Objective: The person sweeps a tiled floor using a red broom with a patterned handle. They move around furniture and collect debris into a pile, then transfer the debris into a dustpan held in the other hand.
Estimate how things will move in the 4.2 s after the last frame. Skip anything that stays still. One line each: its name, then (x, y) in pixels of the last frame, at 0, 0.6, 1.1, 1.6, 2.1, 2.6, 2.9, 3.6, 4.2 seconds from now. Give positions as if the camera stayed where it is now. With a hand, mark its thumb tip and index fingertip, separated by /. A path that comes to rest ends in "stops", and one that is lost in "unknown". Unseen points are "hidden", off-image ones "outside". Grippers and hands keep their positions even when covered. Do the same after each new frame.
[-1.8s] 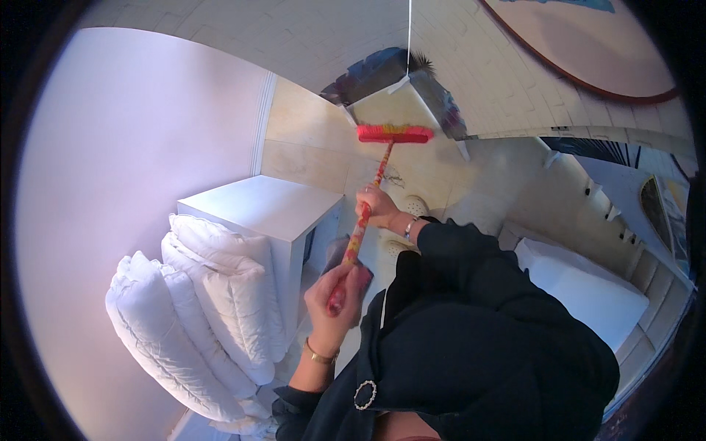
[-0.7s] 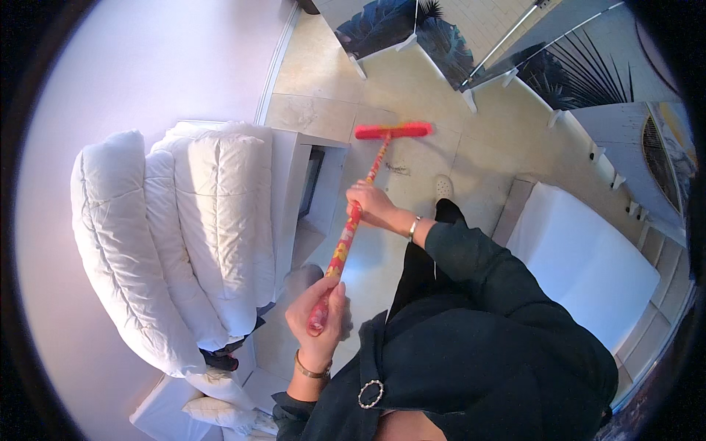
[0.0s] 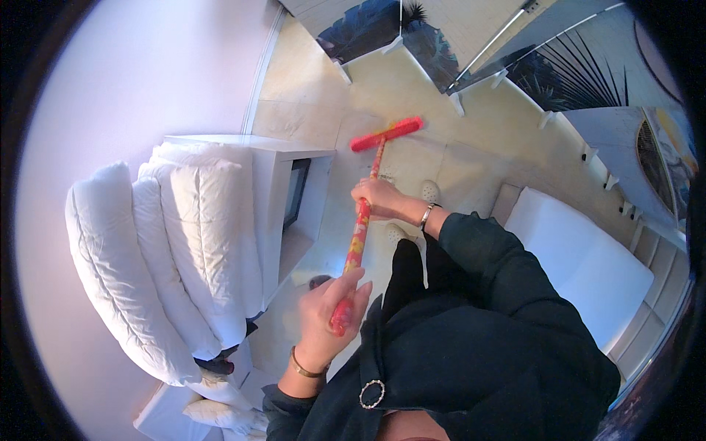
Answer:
red broom with patterned handle: (374, 174) (404, 165) (380, 137) (363, 267) (342, 312) (364, 233) (358, 268) (354, 271) (343, 325)
gray and pink cloth: (321, 284) (401, 251) (397, 242) (346, 372) (329, 389) (358, 314) (361, 384) (368, 360) (336, 395)
left hand: (367, 287)/(360, 274) (387, 265)/(384, 254) (392, 228)/(385, 222) (352, 360)/(350, 356) (327, 401)/(324, 398) (365, 328)/(361, 323) (355, 365)/(350, 361) (353, 360)/(353, 356) (343, 408)/(340, 406)
right hand: (357, 210)/(367, 204) (363, 207)/(373, 203) (355, 172)/(360, 170) (348, 285)/(354, 283) (331, 324)/(337, 321) (351, 251)/(356, 250) (343, 287)/(350, 283) (353, 286)/(354, 284) (342, 333)/(345, 331)

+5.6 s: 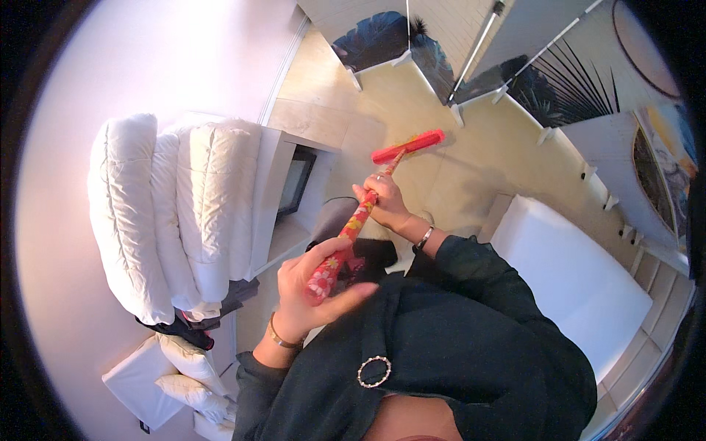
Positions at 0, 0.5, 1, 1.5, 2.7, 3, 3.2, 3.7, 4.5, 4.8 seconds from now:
red broom with patterned handle: (386, 175) (288, 89) (259, 93) (304, 109) (415, 146) (447, 154) (467, 167) (442, 223) (449, 175) (502, 139)
gray and pink cloth: (336, 229) (246, 110) (229, 115) (263, 122) (362, 122) (383, 143) (405, 147) (391, 164) (391, 110) (466, 118)
left hand: (372, 290)/(347, 241) (282, 139)/(269, 112) (270, 108)/(259, 104) (305, 135)/(294, 132) (380, 187)/(384, 173) (391, 208)/(407, 195) (412, 223)/(424, 212) (378, 232)/(393, 224) (375, 178)/(392, 177) (447, 150)/(464, 145)
right hand: (355, 189)/(369, 195) (290, 122)/(301, 123) (268, 123)/(271, 120) (309, 142)/(316, 140) (390, 163)/(395, 168) (416, 169)/(420, 173) (447, 169)/(441, 181) (407, 214)/(410, 220) (409, 162)/(412, 168) (454, 130)/(458, 136)

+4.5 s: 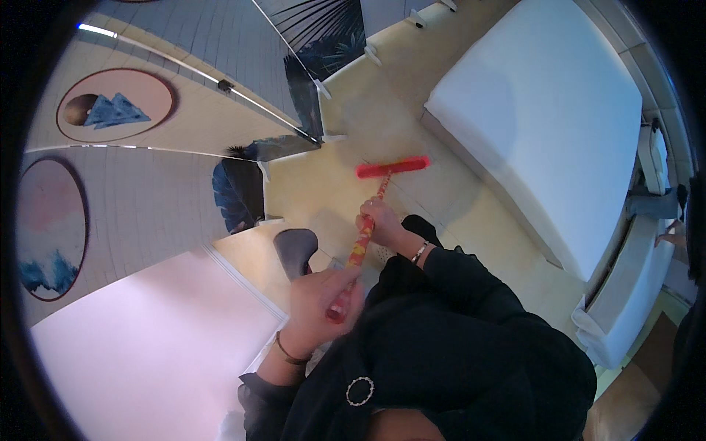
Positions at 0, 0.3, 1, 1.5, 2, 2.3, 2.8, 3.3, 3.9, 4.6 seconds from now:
red broom with patterned handle: (379, 197) (358, 125) (367, 30) (401, 12) outside outside outside outside outside outside
gray and pink cloth: (298, 251) (324, 177) (328, 24) outside outside outside hidden hidden outside outside
left hand: (355, 286)/(359, 272) (351, 207)/(350, 189) (352, 43)/(356, 33) outside outside outside unknown
right hand: (358, 221)/(365, 220) (340, 165)/(347, 163) (347, 70)/(352, 68) (369, 50)/(375, 48) outside outside outside outside outside outside

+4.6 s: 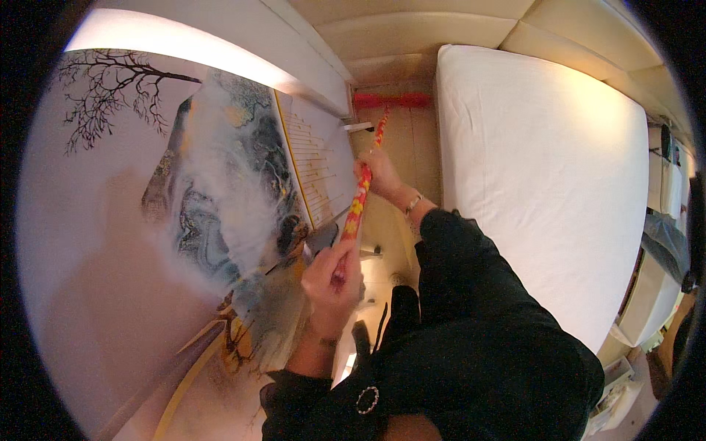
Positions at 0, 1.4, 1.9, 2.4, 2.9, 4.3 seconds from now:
red broom with patterned handle: (377, 144) (386, 361) (388, 364) (379, 406) (383, 404) (383, 440)
gray and pink cloth: (321, 241) (342, 416) (367, 414) (347, 440) (372, 438) outside
left hand: (353, 255)/(351, 244) (360, 424)/(358, 422) (389, 418)/(384, 413) outside/(359, 439) (384, 440)/(381, 437) outside
right hand: (361, 173)/(363, 173) (371, 334)/(375, 338) (383, 350)/(389, 353) (370, 385)/(373, 389) (377, 390)/(379, 391) (380, 425)/(383, 427)

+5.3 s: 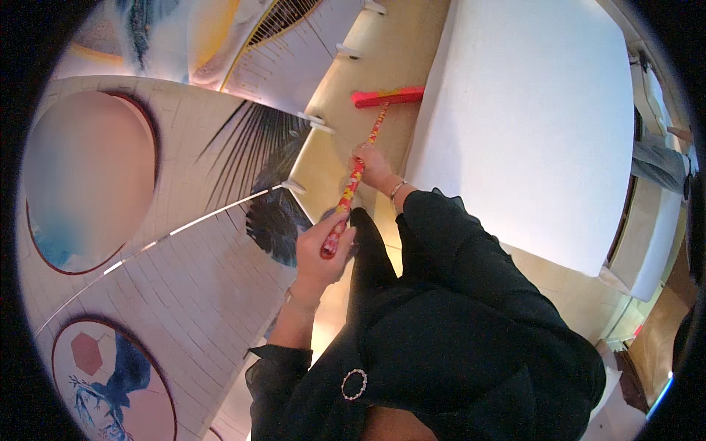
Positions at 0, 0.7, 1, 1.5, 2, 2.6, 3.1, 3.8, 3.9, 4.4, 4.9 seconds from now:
red broom with patterned handle: (373, 137) (328, 216) (346, 268) (346, 225) (352, 162) (342, 198) (352, 219) (361, 170) (356, 172) (358, 196) (356, 242)
gray and pink cloth: (333, 220) (318, 297) (337, 354) (330, 321) (305, 259) (308, 291) (347, 312) (356, 257) (330, 263) (363, 276) (339, 342)
left hand: (352, 234)/(346, 216) (360, 309)/(346, 307) (364, 348)/(359, 349) (364, 324)/(358, 324) (347, 268)/(341, 267) (342, 301)/(333, 299) (363, 311)/(358, 313) (358, 271)/(353, 269) (356, 279)/(350, 277) (351, 291)/(349, 290) (392, 327)/(387, 327)
right hand: (351, 165)/(354, 165) (332, 240)/(339, 240) (351, 282)/(358, 278) (355, 246)/(354, 243) (359, 191)/(359, 192) (353, 233)/(355, 232) (363, 248)/(364, 246) (368, 198)/(368, 196) (363, 197)/(365, 198) (366, 224)/(366, 222) (370, 252)/(373, 251)

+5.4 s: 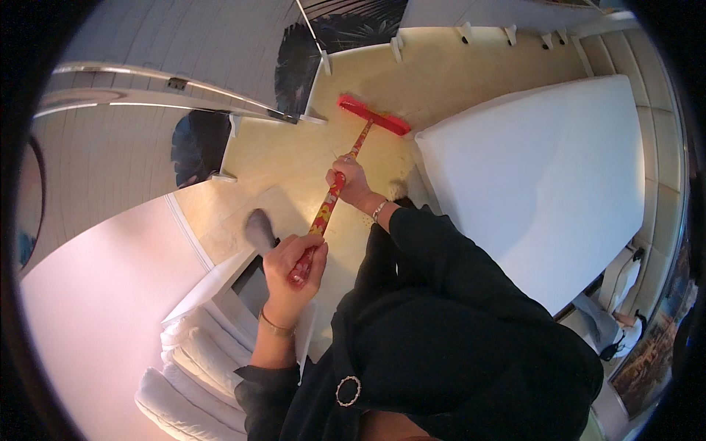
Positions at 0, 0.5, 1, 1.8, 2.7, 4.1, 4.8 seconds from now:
red broom with patterned handle: (354, 152) (355, 176) (366, 185) (375, 250) (369, 291) (401, 339) (409, 337)
gray and pink cloth: (260, 232) (351, 258) (319, 288) (393, 343) (386, 376) (396, 404) (406, 403)
left hand: (323, 248)/(321, 243) (348, 272)/(344, 268) (368, 294)/(364, 293) (367, 337)/(366, 331) (366, 377)/(361, 373) (381, 402)/(381, 397) (393, 401)/(391, 396)
right hand: (329, 177)/(337, 180) (338, 206)/(347, 205) (349, 221)/(354, 217) (360, 259)/(366, 259) (363, 294)/(366, 292) (389, 333)/(390, 329) (396, 328)/(398, 326)

